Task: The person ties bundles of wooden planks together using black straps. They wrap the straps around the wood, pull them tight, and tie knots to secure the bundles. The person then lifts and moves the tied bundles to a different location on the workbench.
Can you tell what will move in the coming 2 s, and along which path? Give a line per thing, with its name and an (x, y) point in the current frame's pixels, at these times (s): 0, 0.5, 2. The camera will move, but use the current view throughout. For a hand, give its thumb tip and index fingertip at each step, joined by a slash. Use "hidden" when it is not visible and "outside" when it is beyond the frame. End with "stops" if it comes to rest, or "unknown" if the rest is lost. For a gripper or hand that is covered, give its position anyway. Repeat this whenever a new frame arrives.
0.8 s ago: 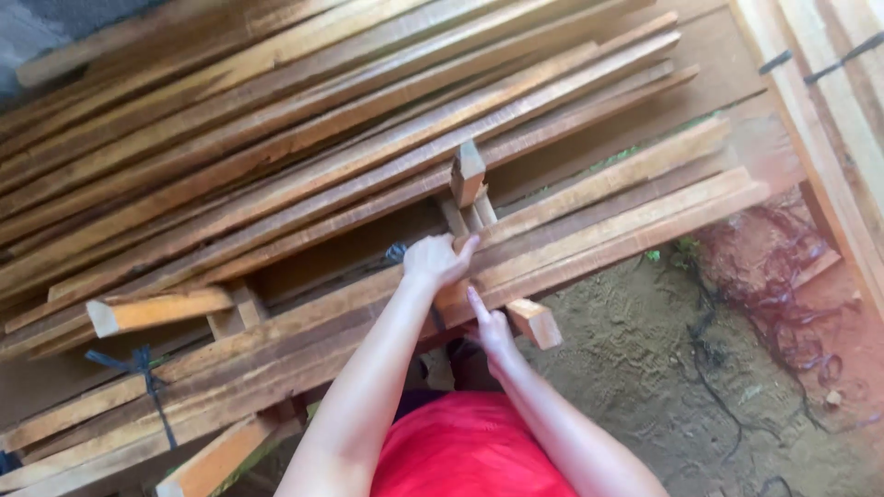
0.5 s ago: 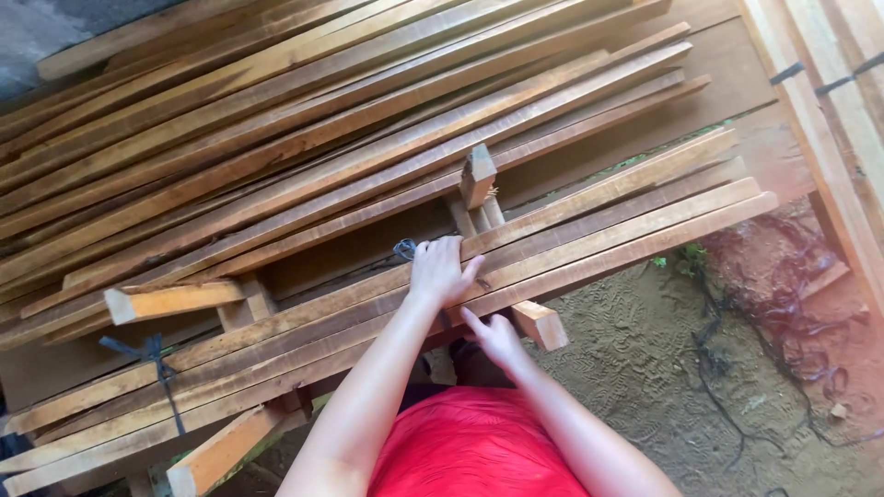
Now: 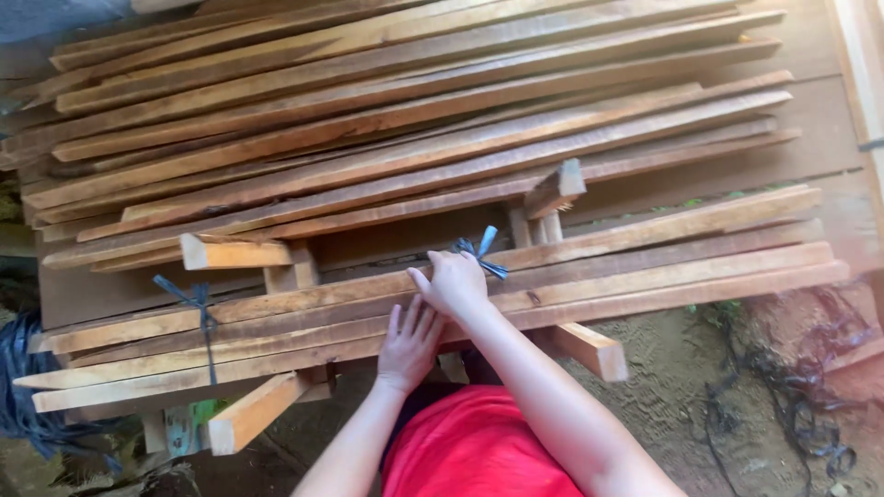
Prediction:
bundle of wooden planks tied with black straps: (445, 304) (430, 304) (367, 277)
left hand: (433, 339)/(441, 310) (433, 336)/(443, 310) (146, 368)/(182, 365)
right hand: (411, 271)/(432, 259) (387, 299)/(432, 278) (153, 326)/(219, 293)

